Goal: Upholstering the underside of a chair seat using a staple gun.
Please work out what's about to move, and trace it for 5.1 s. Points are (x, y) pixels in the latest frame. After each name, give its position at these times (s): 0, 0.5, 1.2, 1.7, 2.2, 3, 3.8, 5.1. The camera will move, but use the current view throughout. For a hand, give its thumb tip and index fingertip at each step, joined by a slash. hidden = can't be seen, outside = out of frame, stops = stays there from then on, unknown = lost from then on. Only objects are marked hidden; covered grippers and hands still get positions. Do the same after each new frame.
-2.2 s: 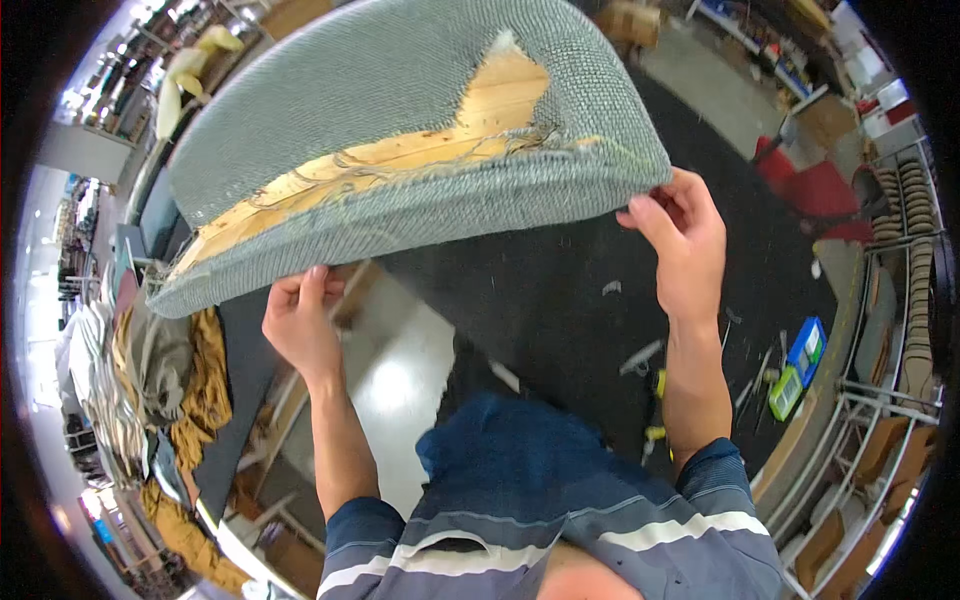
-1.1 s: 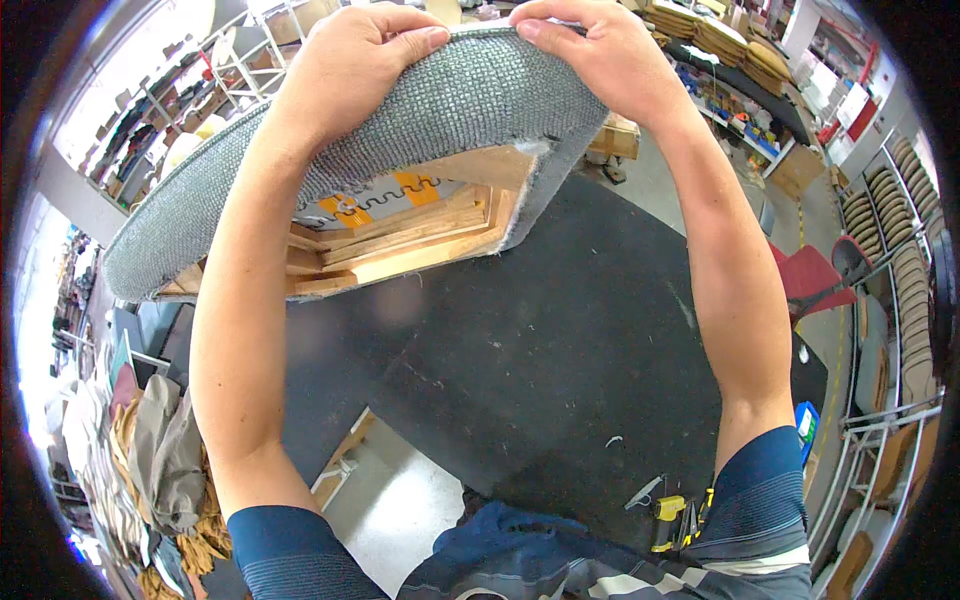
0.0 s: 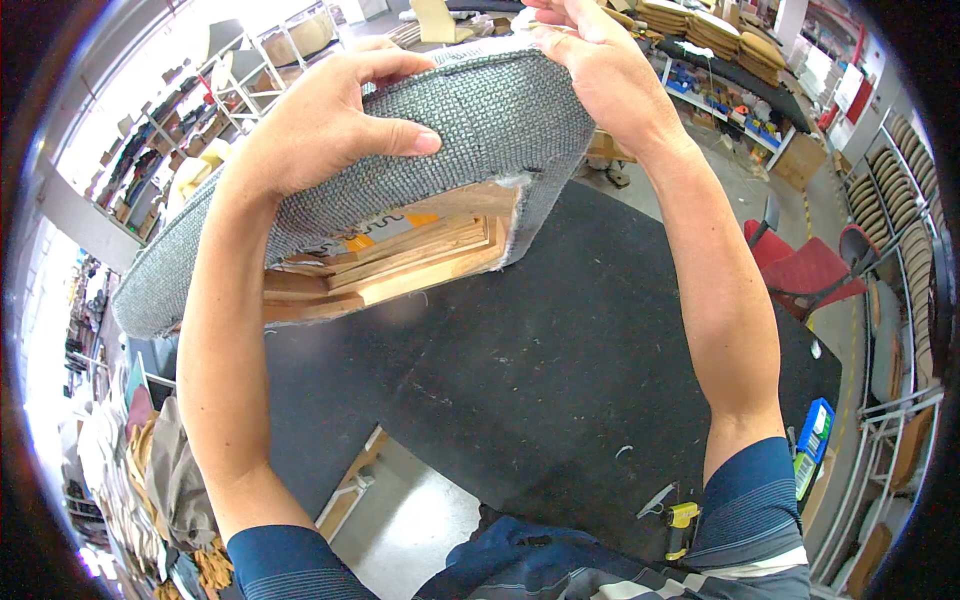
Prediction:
gray upholstered chair seat: (390, 187) (384, 190) (379, 197) (389, 197) (374, 190) (439, 350) (481, 443) (473, 457)
left hand: (426, 147)/(429, 76) (428, 153)/(427, 85) (433, 157)/(433, 83) (427, 158)/(430, 88) (426, 150)/(422, 82) (526, 442)/(536, 403) (558, 516)/(576, 495) (573, 495)/(576, 500)
right hand: (543, 32)/outside (520, 50)/(505, 27) (510, 66)/(503, 67) (513, 64)/(509, 67) (507, 60)/(506, 63) (621, 443)/(572, 390) (578, 496)/(572, 500) (650, 512)/(660, 501)

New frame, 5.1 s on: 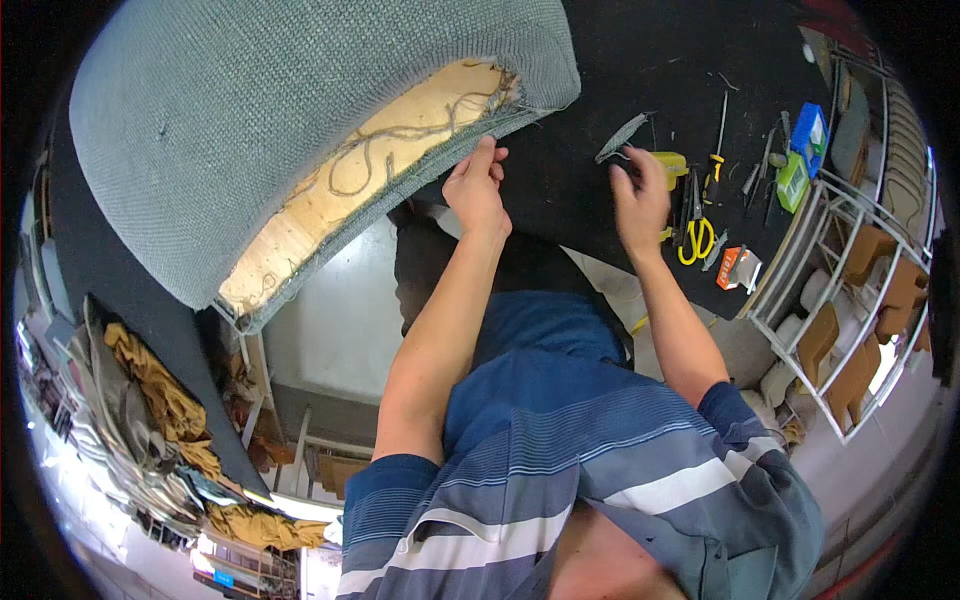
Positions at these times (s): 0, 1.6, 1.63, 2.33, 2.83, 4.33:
gray upholstered chair seat: (307, 120) (322, 137) (321, 135) (314, 131) stops
yellow and black pneumatic staple gun: (669, 172) (542, 174) (540, 172) (533, 169) (557, 177) (533, 175)
left hand: (487, 138)/(495, 147) (497, 145)/(502, 144) (497, 144)/(501, 143) (494, 143)/(503, 144) (462, 151)/(480, 159) (471, 146)/(479, 157)
right hand: (616, 169)/(629, 153) (545, 204)/(546, 182) (544, 203)/(545, 181) (539, 200)/(542, 174) (547, 200)/(547, 179) (532, 197)/(532, 184)

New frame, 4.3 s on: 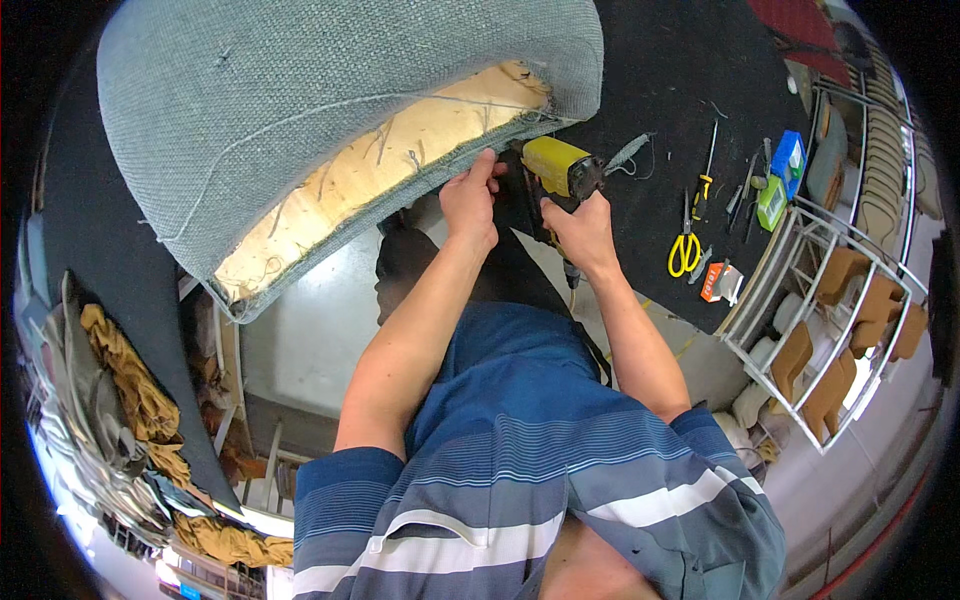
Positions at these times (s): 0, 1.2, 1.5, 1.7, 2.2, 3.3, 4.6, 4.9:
yellow and black pneumatic staple gun: (559, 174) (534, 178) (540, 176) (532, 183) (529, 184) (514, 191) (491, 204) (488, 204)
left hand: (489, 151)/(494, 163) (486, 156)/(492, 164) (471, 162)/(480, 169) (472, 160)/(481, 170) (468, 163)/(477, 171) (458, 168)/(468, 176) (439, 180)/(451, 186) (440, 181)/(451, 187)
right hand: (544, 201)/(544, 190) (527, 209)/(532, 190) (527, 206)/(531, 194) (525, 210)/(525, 196) (521, 213)/(525, 199) (505, 222)/(510, 202) (485, 233)/(490, 212) (482, 236)/(488, 213)

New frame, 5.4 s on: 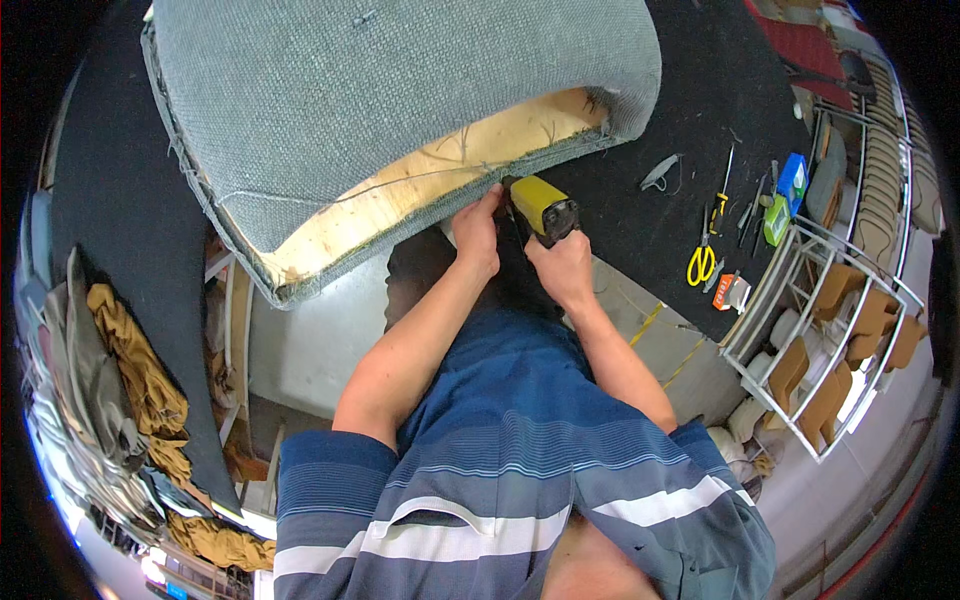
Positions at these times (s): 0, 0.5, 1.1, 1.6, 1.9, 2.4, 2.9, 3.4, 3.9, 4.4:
gray upholstered chair seat: (386, 117) (384, 44) (381, 52) (382, 111) (380, 136) stops
yellow and black pneumatic staple gun: (542, 210) (521, 215) (518, 221) (555, 205) (550, 227) (540, 220) (535, 222) (529, 227) (524, 232) (520, 233)
left hand: (494, 190)/(501, 197) (479, 197)/(486, 201) (462, 205)/(469, 209) (485, 189)/(493, 196) (484, 201)/(490, 208) (483, 200)/(491, 204) (478, 204)/(484, 207) (478, 206)/(483, 209) (473, 207)/(478, 210) (463, 213)/(470, 218)
right hand: (533, 240)/(538, 215) (520, 242)/(532, 215) (518, 247)/(528, 215) (544, 234)/(546, 225) (539, 251)/(540, 246) (527, 248)/(534, 235) (527, 253)/(528, 244) (521, 257)/(525, 238) (517, 262)/(519, 249) (512, 260)/(515, 243)

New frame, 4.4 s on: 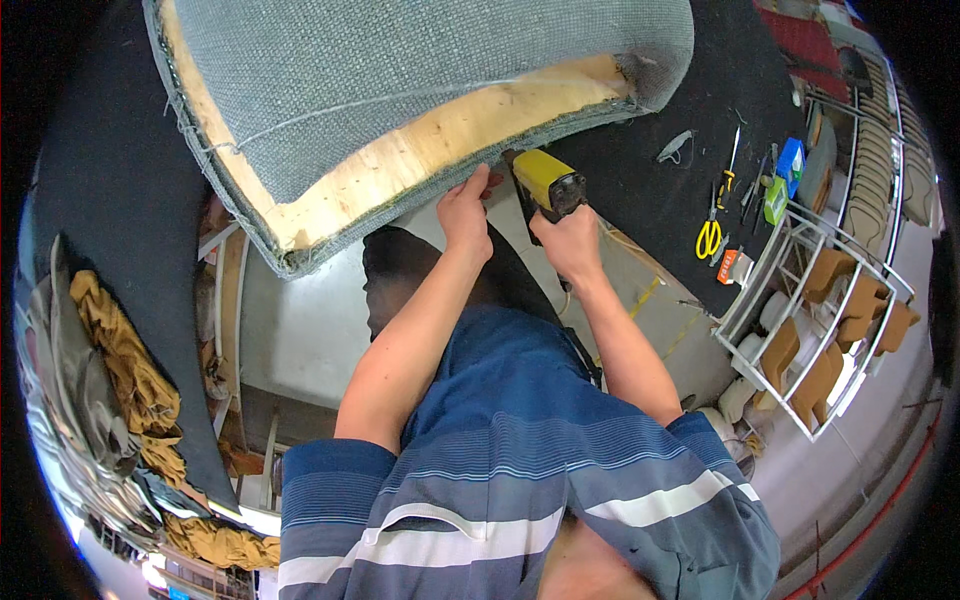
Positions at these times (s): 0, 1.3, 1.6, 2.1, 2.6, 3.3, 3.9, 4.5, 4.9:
gray upholstered chair seat: (402, 90) (398, 95) (395, 98) (396, 99) (395, 100) (393, 101) (390, 107) stops
yellow and black pneumatic staple gun: (546, 186) (524, 194) (518, 196) (516, 196) (509, 202) (499, 206) (490, 211) (484, 218) (478, 219)
left hand: (486, 165)/(491, 171) (465, 175)/(473, 182) (463, 175)/(470, 181) (451, 179)/(460, 185) (442, 185)/(451, 191) (435, 190)/(443, 196) (430, 193)/(440, 200) stops
right hand: (538, 214)/(539, 197) (520, 223)/(524, 205) (511, 230)/(517, 215) (507, 229)/(512, 217) (500, 233)/(509, 221) (488, 236)/(496, 220) (484, 241)/(491, 227) (474, 249)/(479, 233) (474, 248)/(480, 233)

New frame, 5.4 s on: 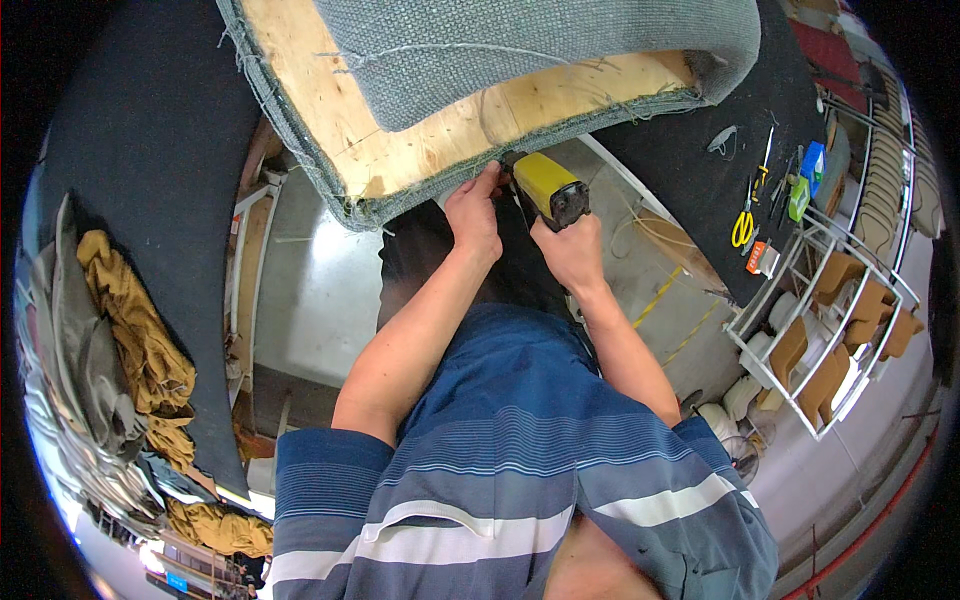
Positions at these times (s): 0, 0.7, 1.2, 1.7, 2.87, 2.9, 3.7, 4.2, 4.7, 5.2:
yellow and black pneumatic staple gun: (549, 190) (541, 195) (533, 196) (543, 192) (515, 202) (515, 202) (511, 200) (498, 208) (485, 212) (484, 214)
left hand: (493, 162)/(504, 173) (488, 164)/(496, 171) (479, 167)/(490, 176) (466, 172)/(476, 176) (462, 179)/(473, 187) (461, 180)/(472, 188) (447, 181)/(457, 184) (443, 182)/(453, 189) (438, 185)/(449, 192) (432, 187)/(443, 193)
right hand: (541, 220)/(545, 204) (533, 226)/(538, 209) (526, 224)/(534, 205) (528, 217)/(535, 220) (510, 238)/(519, 228) (510, 237)/(518, 227) (500, 232)/(507, 217) (490, 236)/(498, 218) (479, 241)/(486, 224) (479, 245)/(484, 230)

